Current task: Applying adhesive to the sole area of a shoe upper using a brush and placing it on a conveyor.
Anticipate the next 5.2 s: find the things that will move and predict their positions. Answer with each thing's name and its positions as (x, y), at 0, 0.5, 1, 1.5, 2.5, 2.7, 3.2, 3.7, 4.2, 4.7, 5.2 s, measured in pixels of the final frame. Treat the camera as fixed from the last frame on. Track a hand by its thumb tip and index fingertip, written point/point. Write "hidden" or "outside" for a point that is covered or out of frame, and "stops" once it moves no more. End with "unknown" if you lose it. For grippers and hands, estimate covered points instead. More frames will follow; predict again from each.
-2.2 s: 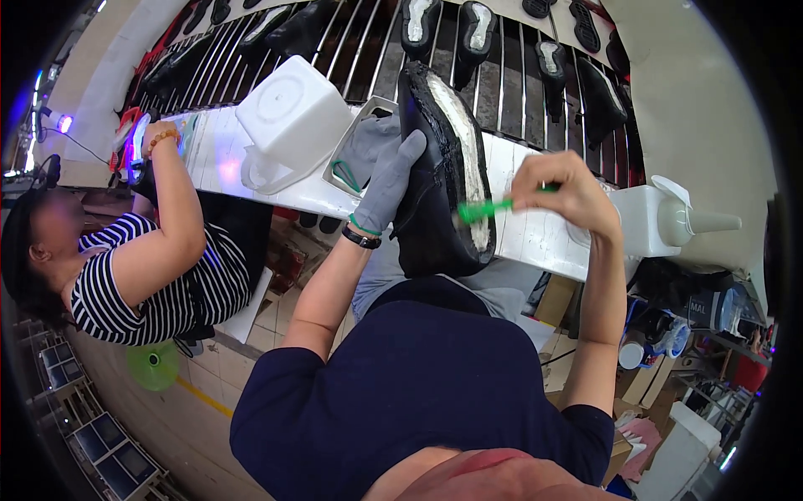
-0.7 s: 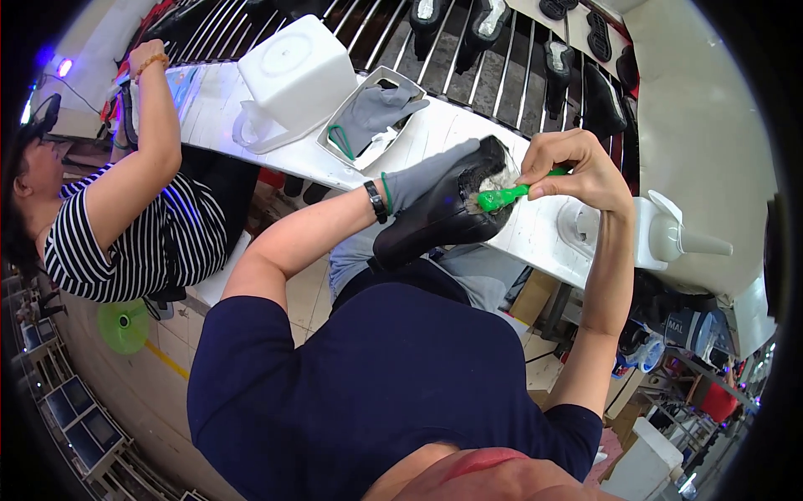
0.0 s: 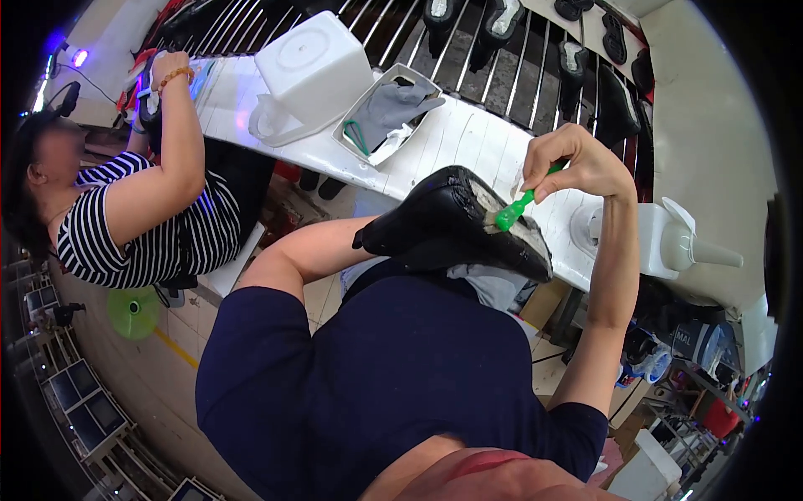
black ankle boot upper: (454, 228) (463, 175) (455, 180) (464, 188) (471, 156) (480, 167) (510, 130) (448, 12) outside outside outside
green glue brush: (527, 198) (533, 95) (566, 156) (530, 166) (600, 244) (601, 243) (608, 252) stops
left hand: (498, 221)/(521, 205) (483, 125)/(502, 133) (445, 150)/(473, 144) (473, 191)/(466, 154) (493, 203)/(484, 168) (481, 172)/(475, 144) (435, 129)/(450, 64) (77, 321)/(91, 330) (243, 184)/(304, 193) (235, 167)/(326, 141) (402, 148)/(389, 103)
right hand: (534, 203)/(531, 189) (561, 113)/(560, 105) (569, 175)/(566, 174) (535, 187)/(533, 190) (600, 264)/(609, 262) (586, 260)/(602, 247) (544, 188)/(535, 158) (475, 27)/(471, 20) outside outside (514, 40)/(519, 49)

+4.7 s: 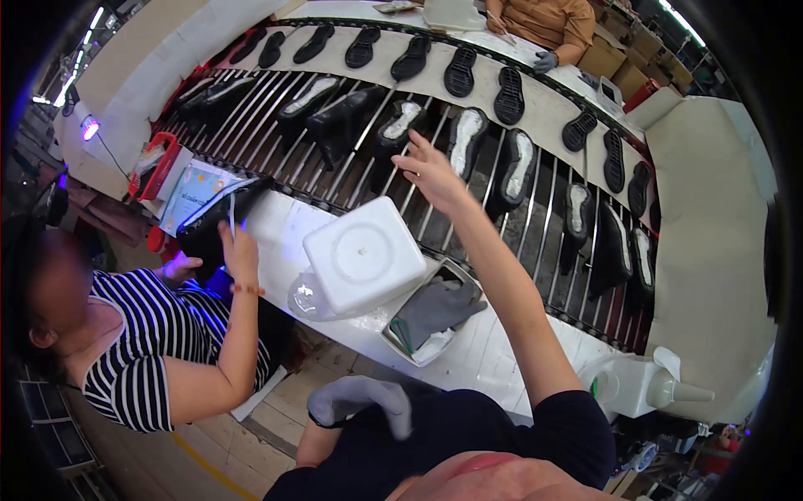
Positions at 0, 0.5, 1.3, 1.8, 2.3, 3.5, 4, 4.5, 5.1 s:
green glue brush: (596, 391) (596, 391) (596, 391) (596, 391) (596, 391) (593, 384) (593, 363) (535, 385) (557, 324)
black ankle boot upper: (514, 173) (514, 173) (522, 182) (527, 194) (577, 233) (481, 352) (503, 366) (511, 368) (516, 371)
left hand: (321, 420)/(403, 403) (445, 361)/(437, 317) (437, 357)/(414, 312) (437, 364)/(418, 330) (557, 223)/(558, 204) (501, 379)/(502, 351) (504, 363)/(495, 337) (510, 376)/(500, 346) (511, 373)/(506, 355)
right hand: (401, 163)/(411, 137) (542, 202)/(541, 204) (501, 200)/(534, 208) (495, 224)/(530, 227) (604, 263)/(617, 236) (588, 401)/(590, 397) (588, 374)/(587, 364) (529, 393)/(533, 385) (559, 333)/(559, 335)

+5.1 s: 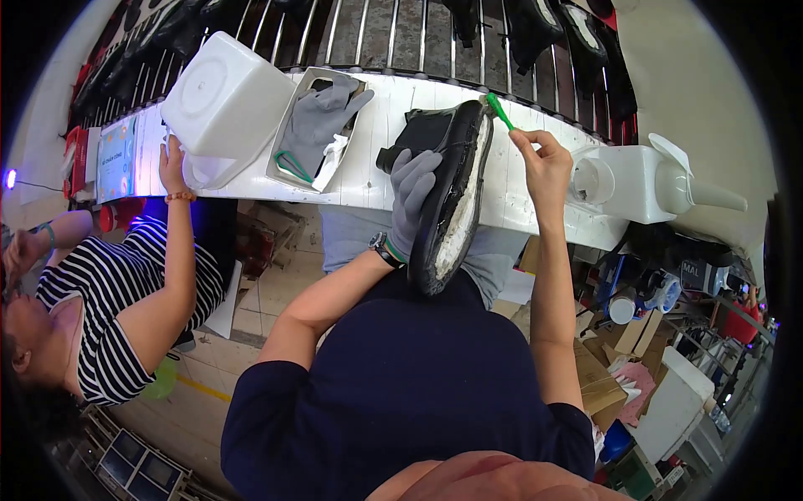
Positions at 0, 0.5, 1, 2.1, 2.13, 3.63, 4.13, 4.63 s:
green glue brush: (506, 120) (491, 184) (489, 189) (480, 263) (477, 270) (601, 211) (600, 210) (542, 249)
black ankle boot upper: (448, 194) (446, 194) (443, 195) (445, 202) (444, 204) (440, 150) (433, 166) (467, 173)
left hand: (457, 197)/(431, 175) (454, 195)/(432, 173) (455, 196)/(424, 170) (467, 227)/(452, 160) (466, 228)/(452, 160) (412, 139)/(431, 123) (403, 129)/(442, 133) (447, 139)/(461, 125)
right hand: (516, 134)/(519, 137) (502, 195)/(502, 194) (505, 199)/(505, 193) (492, 256)/(496, 241) (493, 259)/(497, 244) (597, 214)/(600, 217) (597, 206)/(588, 200) (543, 230)/(547, 216)

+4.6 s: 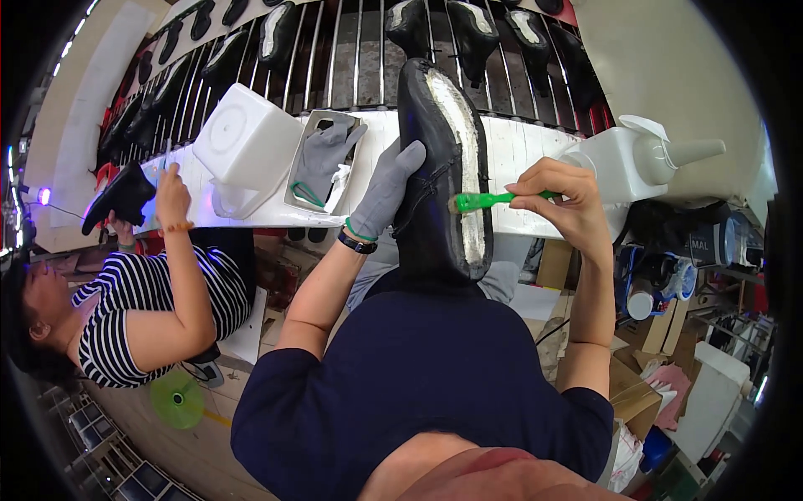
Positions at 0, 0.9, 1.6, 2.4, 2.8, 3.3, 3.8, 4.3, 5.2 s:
green glue brush: (499, 199) (491, 61) (492, 222) (498, 222) (493, 215) (469, 189) (472, 202) (562, 77) (435, 250)
black ankle boot upper: (444, 173) (452, 175) (417, 176) (427, 183) (434, 210) (431, 235) (423, 247) (421, 124) (437, 179)
left hand: (418, 143)/(435, 136) (459, 189)/(440, 132) (414, 146)/(425, 143) (418, 130)/(437, 139) (444, 149)/(463, 161) (463, 230)/(479, 210) (454, 247)/(472, 226) (408, 129)/(409, 109) (446, 198)/(424, 158)
right hand: (516, 204)/(515, 189) (513, 79)/(515, 77) (508, 218)/(513, 207) (512, 220)/(518, 209) (505, 211)/(506, 198) (485, 192)/(483, 178) (483, 199)/(479, 186) (560, 106)/(556, 106) (463, 244)/(467, 238)

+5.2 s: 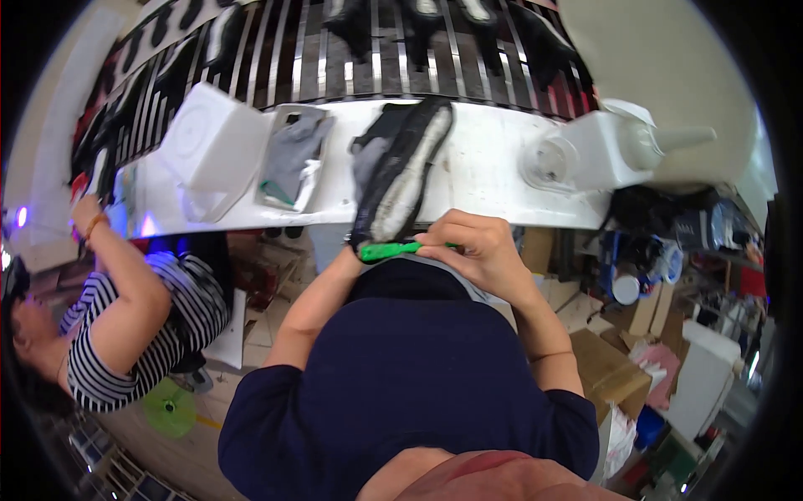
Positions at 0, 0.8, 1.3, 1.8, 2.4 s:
green glue brush: (404, 248) (554, 177) stops
black ankle boot upper: (401, 173) (408, 161) (305, 31) (273, 24) (240, 34)
left hand: (415, 191)/(389, 150) (383, 155)/(378, 125) (99, 484)/(102, 499) (161, 471)/(201, 488) (197, 382)/(247, 382)
right hand: (434, 240)/(437, 234) (445, 232)/(437, 185) (345, 46)/(343, 37) (270, 42)/(288, 28) (294, 57)/(294, 38)

